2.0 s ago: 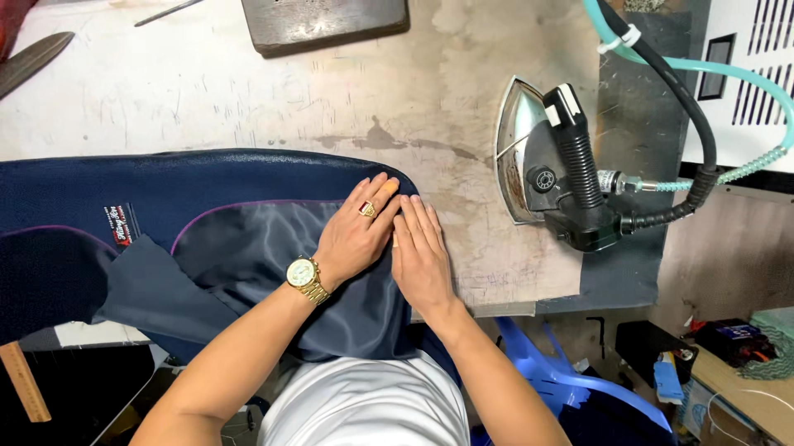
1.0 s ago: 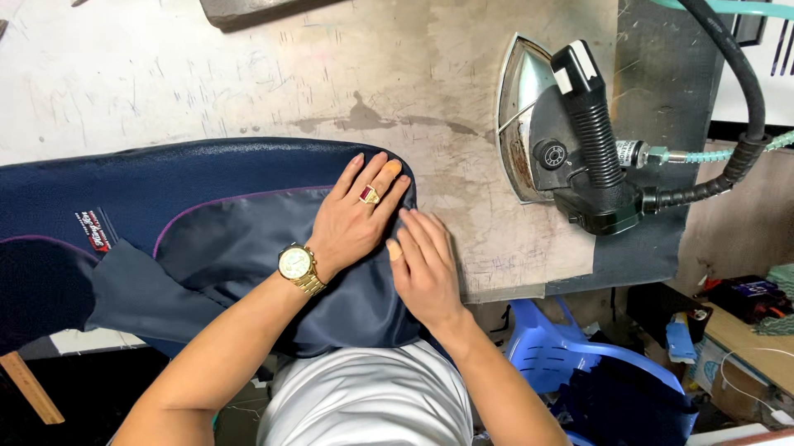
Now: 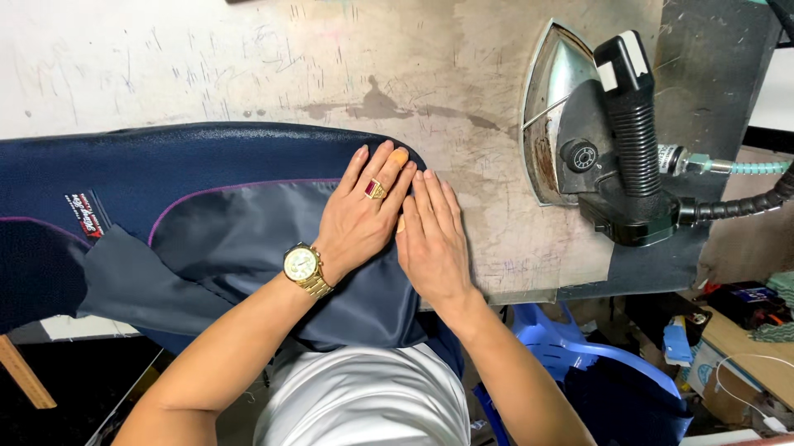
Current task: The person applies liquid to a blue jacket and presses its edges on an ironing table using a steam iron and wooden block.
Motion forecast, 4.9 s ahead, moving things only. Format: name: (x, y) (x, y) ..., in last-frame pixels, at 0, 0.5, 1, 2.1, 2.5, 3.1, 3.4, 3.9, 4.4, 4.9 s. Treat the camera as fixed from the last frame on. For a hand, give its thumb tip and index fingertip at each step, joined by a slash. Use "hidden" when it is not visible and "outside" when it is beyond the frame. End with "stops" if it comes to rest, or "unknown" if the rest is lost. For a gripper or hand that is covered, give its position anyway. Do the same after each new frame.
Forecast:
steam iron with black handle: (595, 130) (595, 130) (582, 131) (492, 171) stops
left hand: (397, 191)/(415, 162) (400, 192)/(410, 165) (397, 193)/(402, 171) (386, 194)/(384, 174) (392, 175)/(359, 135) (390, 173)/(369, 137) (388, 176)/(370, 140) (389, 173)/(367, 136) (388, 171)/(367, 135) (380, 173)/(362, 142)
right hand: (403, 215)/(406, 194) (436, 234)/(443, 212) (578, 108)/(590, 107) (458, 202)/(469, 159) stops

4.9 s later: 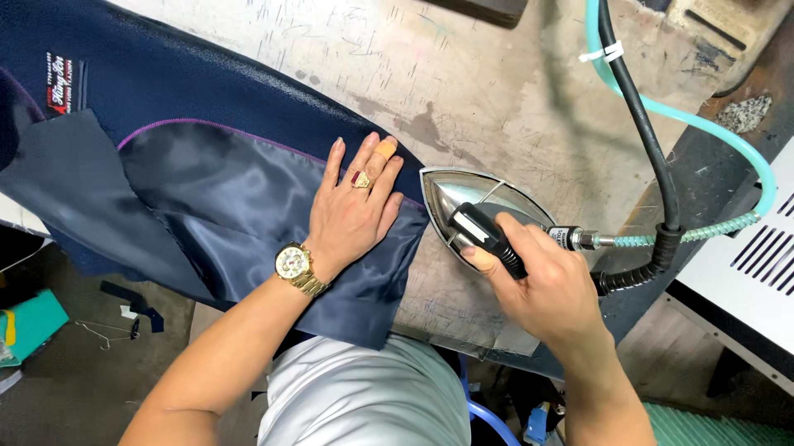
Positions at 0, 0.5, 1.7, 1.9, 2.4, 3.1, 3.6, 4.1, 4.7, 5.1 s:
steam iron with black handle: (493, 228) (463, 188) (441, 179) (410, 159) (403, 155) (396, 157) (365, 134) (383, 143) (377, 137) (377, 135)
brown wooden block: (480, 9) (480, 9) (480, 9) (480, 9) (480, 9) (480, 9) (480, 9) (480, 9) outside (211, 19)
left hand: (403, 190)/(401, 155) (385, 184)/(366, 144) (349, 158)/(349, 106) (283, 138)/(275, 88) (319, 137)/(317, 91) (303, 132)/(295, 78) (283, 140)/(262, 74) (253, 113)/(261, 55) (398, 7)/outside (183, 91)/outside
right hand: (472, 250)/(493, 217) (438, 207)/(460, 167) (418, 203)/(438, 159) (388, 181)/(414, 136) (379, 174)/(404, 133) (392, 177)/(396, 130) (433, 207)/(404, 169) (349, 144)/(402, 136) (340, 146)/(377, 121) (341, 144)/(398, 137)

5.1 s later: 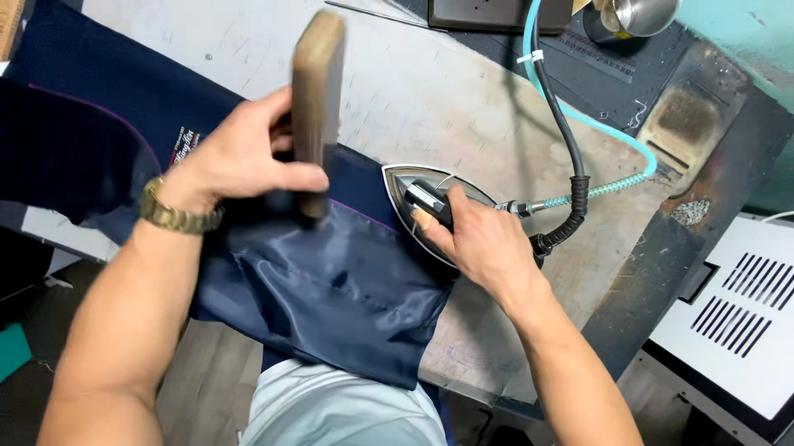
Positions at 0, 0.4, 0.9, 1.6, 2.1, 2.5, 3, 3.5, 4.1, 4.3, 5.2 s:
steam iron with black handle: (444, 212) (434, 233) (441, 235) (439, 228) (439, 227) (496, 249) (624, 248) (626, 339) stops
brown wooden block: (316, 114) (335, 212) (355, 203) (351, 202) (352, 204) (422, 214) (453, 233) (444, 226) stops
left hand: (331, 177)/(336, 88) (357, 248)/(338, 171) (364, 241)/(358, 169) (363, 237)/(357, 167) (368, 236)/(361, 165) (408, 235)/(434, 174) (439, 255)/(470, 235) (423, 295)/(429, 292) (426, 309)/(432, 312) (428, 308)/(436, 310) (449, 296)/(468, 297)
right hand: (420, 217)/(460, 215) (413, 228)/(447, 220) (422, 224)/(457, 217) (424, 228)/(455, 217) (423, 227)/(456, 216) (470, 243)/(502, 237) (621, 212)/(640, 226) (430, 325)/(451, 315) (412, 326)/(441, 325) (419, 322)/(436, 324) (423, 319)/(431, 311)

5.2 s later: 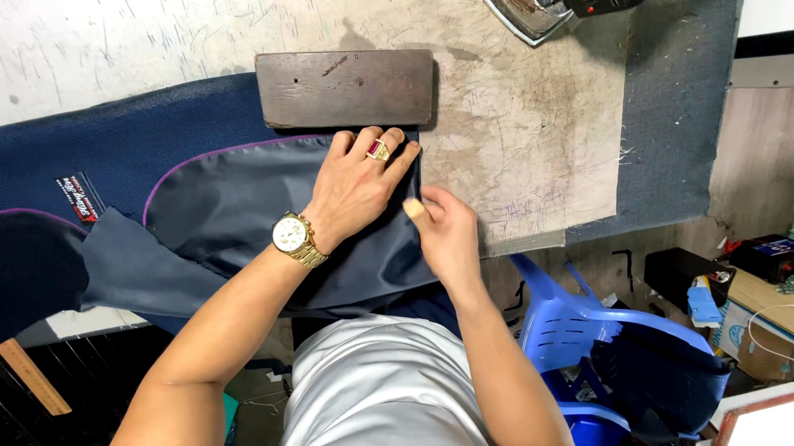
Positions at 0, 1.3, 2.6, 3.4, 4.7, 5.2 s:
steam iron with black handle: (552, 10) (552, 10) (552, 10) (552, 10) (453, 213) (507, 204)
left hand: (393, 160)/(414, 146) (403, 164)/(412, 160) (410, 204)/(419, 186) (397, 225)/(416, 204) (399, 258)/(411, 239) (401, 259)/(412, 241)
right hand: (408, 205)/(421, 192) (424, 215)/(441, 195) (410, 223)/(429, 213) (559, 117)/(573, 99) (435, 205)/(459, 188) (477, 199)/(507, 191)

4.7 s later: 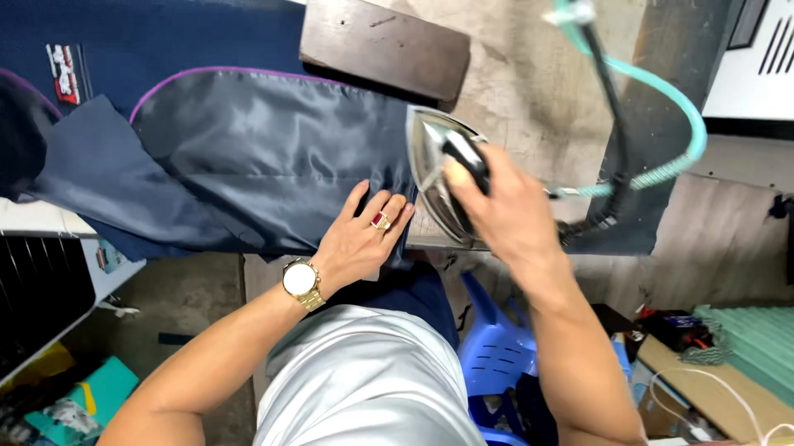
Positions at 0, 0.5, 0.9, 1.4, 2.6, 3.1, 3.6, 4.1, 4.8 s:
steam iron with black handle: (465, 177) (510, 185) (458, 169) (612, 111) stops
brown wooden block: (386, 50) (386, 50) (386, 50) (386, 50) (386, 50) (386, 50) (438, 123) (475, 176) (499, 196)
navy blue lined jacket: (186, 114) (186, 114) (186, 114) (186, 114) (183, 132) (248, 164) (238, 159) stops
left hand: (394, 220)/(410, 205) (396, 222)/(410, 207) (396, 222)/(410, 207) (394, 221)/(406, 202) (273, 140)/(282, 128) (198, 106)/(169, 65) (316, 136)/(323, 116) (405, 104)/(407, 79) (398, 109)/(393, 70)
right hand: (449, 168)/(471, 161) (489, 171)/(512, 175) (443, 169)/(468, 159) (459, 75)/(468, 28) (420, 66)/(435, 46) (496, 158)/(520, 145) unknown

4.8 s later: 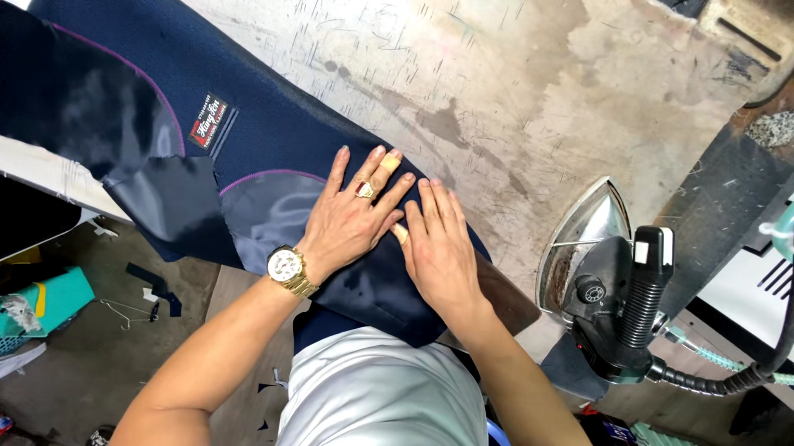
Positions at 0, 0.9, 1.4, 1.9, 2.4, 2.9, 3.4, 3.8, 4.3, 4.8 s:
steam iron with black handle: (608, 279) (493, 217) (461, 195) (461, 192) (419, 174) (400, 169) (391, 156) (372, 135) (375, 141) (381, 159)
left hand: (407, 209)/(415, 174) (378, 199)/(393, 157) (366, 184)/(377, 140) (369, 180)/(378, 136) (295, 96)/(298, 78) (324, 93)/(304, 92) (323, 97)/(299, 79) (231, 67)/(234, 39) (233, 71)/(235, 57) (284, 89)/(272, 89)
right hand: (397, 225)/(410, 201) (452, 264)/(463, 217) (413, 236)/(438, 179) (426, 243)/(441, 181) (377, 217)/(407, 161) (323, 128)/(379, 145) (363, 186)/(414, 170) (336, 163)/(393, 148) (344, 177)/(394, 144) (306, 76)/(312, 69)

